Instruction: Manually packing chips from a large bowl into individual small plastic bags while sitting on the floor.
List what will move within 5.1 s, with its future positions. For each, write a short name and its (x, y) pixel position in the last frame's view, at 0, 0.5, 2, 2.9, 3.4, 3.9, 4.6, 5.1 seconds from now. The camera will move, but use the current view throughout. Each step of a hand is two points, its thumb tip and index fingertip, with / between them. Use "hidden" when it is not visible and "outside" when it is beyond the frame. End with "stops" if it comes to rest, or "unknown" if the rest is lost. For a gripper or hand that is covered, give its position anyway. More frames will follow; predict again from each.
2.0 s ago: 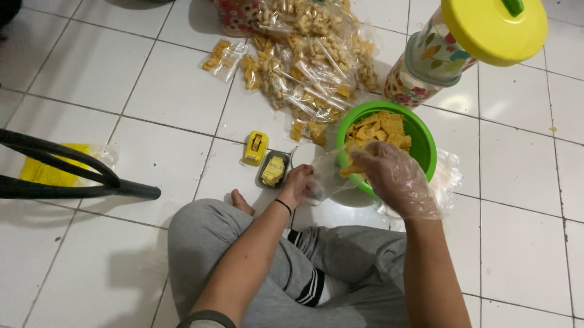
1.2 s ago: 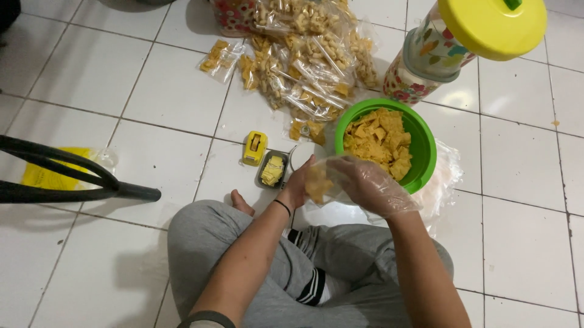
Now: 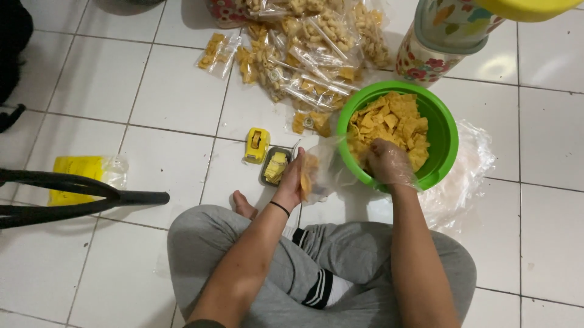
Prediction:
small clear plastic bag of chips: (319, 172) (320, 172) (319, 185) (304, 158) (306, 153) (310, 146) (313, 149) (313, 150)
left hand: (299, 149)/(309, 160) (297, 148)/(306, 156) (319, 181)/(317, 175) (289, 149)/(292, 148) (300, 140)/(303, 141) (293, 128)/(281, 114) (293, 153)/(293, 152) (293, 152)/(295, 151)
right hand: (368, 154)/(371, 151) (391, 148)/(397, 146) (331, 155)/(333, 154) (357, 168)/(356, 165) (361, 173)/(369, 166) (365, 171)/(369, 168) (366, 174)/(369, 168) (332, 147)/(339, 135)

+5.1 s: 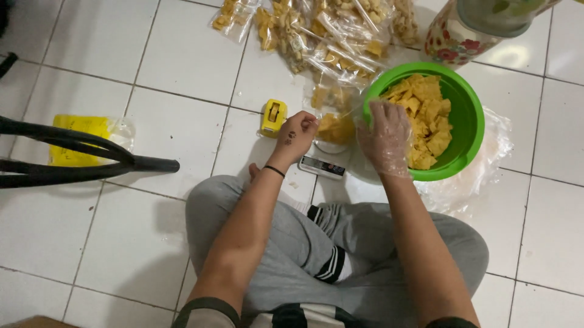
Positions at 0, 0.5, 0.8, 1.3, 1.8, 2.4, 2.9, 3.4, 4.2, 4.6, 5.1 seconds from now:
small clear plastic bag of chips: (336, 123) (336, 121) (334, 102) (338, 128) (338, 142) (340, 131) (335, 121) (324, 123) (335, 117) stops
left hand: (315, 123)/(316, 123) (315, 120)/(316, 119) (313, 109)/(305, 115) (329, 121)/(325, 112) (334, 123)/(329, 123) (327, 120)/(325, 119) (314, 113)/(321, 113) (314, 120)/(316, 125) (309, 111)/(311, 114) (310, 111)/(312, 114) (314, 112)/(318, 113)
right hand: (358, 121)/(368, 109) (348, 91)/(345, 91) (345, 96)/(349, 97) (389, 137)/(371, 125) (354, 149)/(353, 148) (430, 109)/(432, 103) (377, 146)/(390, 112) (347, 100)/(346, 93) (382, 136)/(393, 131) (390, 135)/(399, 131) (339, 105)/(350, 58)

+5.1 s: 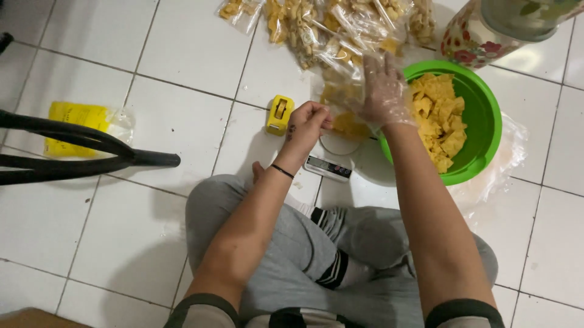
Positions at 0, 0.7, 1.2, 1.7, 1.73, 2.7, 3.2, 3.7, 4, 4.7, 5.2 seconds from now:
small clear plastic bag of chips: (349, 118) (349, 106) (365, 121) (370, 134) (370, 134) (361, 139) (345, 127) (339, 124) (341, 123) (342, 115) (339, 115)
left hand: (325, 111)/(329, 112) (334, 111)/(333, 105) (347, 132)/(344, 116) (348, 123)/(349, 125) (347, 123)/(347, 126) (345, 131)/(345, 128) (318, 111)/(329, 124) (328, 135)/(318, 139) (309, 106)/(308, 105) (314, 107)/(318, 105) (316, 107)/(317, 104)
right hand: (351, 104)/(365, 55) (378, 108)/(376, 105) (443, 130)/(438, 120) (400, 143)/(408, 136) (404, 141)/(407, 138) (437, 137)/(433, 140) (375, 137)/(409, 103) (356, 113)/(364, 91) (374, 105)/(392, 83) (361, 81)/(366, 53) (355, 85)/(352, 84)

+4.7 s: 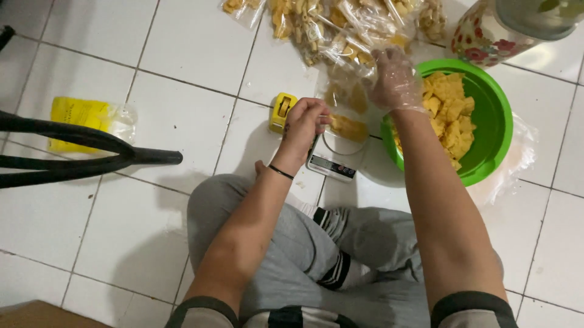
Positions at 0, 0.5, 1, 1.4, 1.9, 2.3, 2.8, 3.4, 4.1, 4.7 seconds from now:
small clear plastic bag of chips: (349, 116) (345, 114) (349, 135) (353, 154) (340, 135) (343, 138) (343, 138) (341, 142) (346, 148) (365, 163)
left hand: (319, 107)/(324, 105) (321, 106)/(323, 103) (334, 101)/(324, 111) (328, 121)/(333, 122) (315, 116)/(322, 122) (314, 116)/(323, 121) (318, 116)/(326, 120) (318, 116)/(326, 123) (320, 114)/(325, 118) (359, 141)/(358, 157)
right hand: (369, 80)/(376, 49) (363, 82)/(360, 82) (369, 124)/(369, 121) (399, 161)/(401, 149) (399, 134)/(412, 118) (409, 132)/(411, 124) (398, 137)/(392, 124) (399, 135)/(406, 124) (388, 149)/(384, 151) (363, 157)/(368, 165)

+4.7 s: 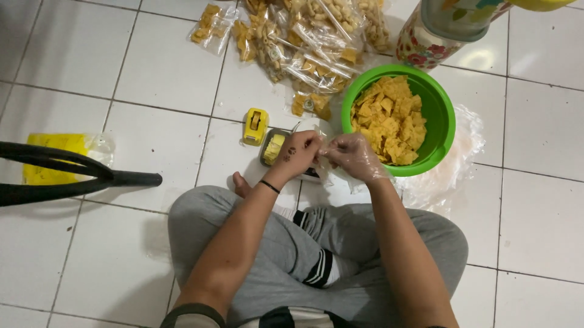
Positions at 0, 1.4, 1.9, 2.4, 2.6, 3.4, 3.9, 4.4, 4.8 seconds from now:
small clear plastic bag of chips: (327, 159) (327, 155) (328, 155) (322, 153) (318, 149) (309, 137) (310, 138) (312, 132) (313, 131)
left hand: (319, 140)/(320, 155) (314, 147)/(317, 160) (316, 147)/(317, 159) (312, 145)/(315, 157) (306, 139)/(311, 150) (279, 111)/(280, 122) (291, 155)/(289, 148) (286, 137)/(285, 134) (287, 137)/(286, 135)
right hand: (325, 154)/(330, 160) (362, 137)/(365, 127) (378, 124)/(377, 125) (334, 153)/(329, 130) (324, 158)/(345, 112) (349, 112)/(341, 100) (324, 183)/(319, 152) (327, 171)/(327, 156) (327, 173)/(328, 163)

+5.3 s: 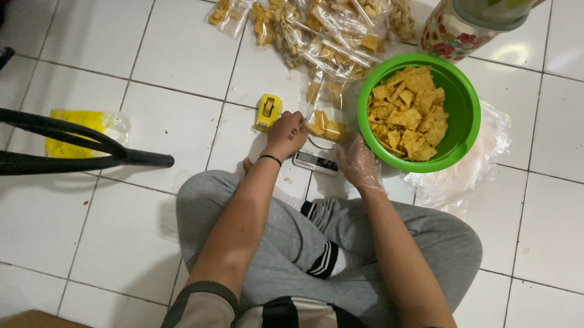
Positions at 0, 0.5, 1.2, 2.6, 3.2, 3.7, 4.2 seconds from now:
small clear plastic bag of chips: (328, 119) (323, 128) (328, 125) (337, 130) stops
left hand: (301, 128)/(301, 125) (305, 137)/(302, 137) (315, 105)/(325, 117) (316, 106)/(318, 112) stops
right hand: (338, 149)/(352, 134) (331, 133)/(338, 137) (327, 172)/(322, 159) (370, 128)/(375, 121) (366, 132)/(371, 125) (372, 131)/(367, 123) (365, 126)/(373, 125)

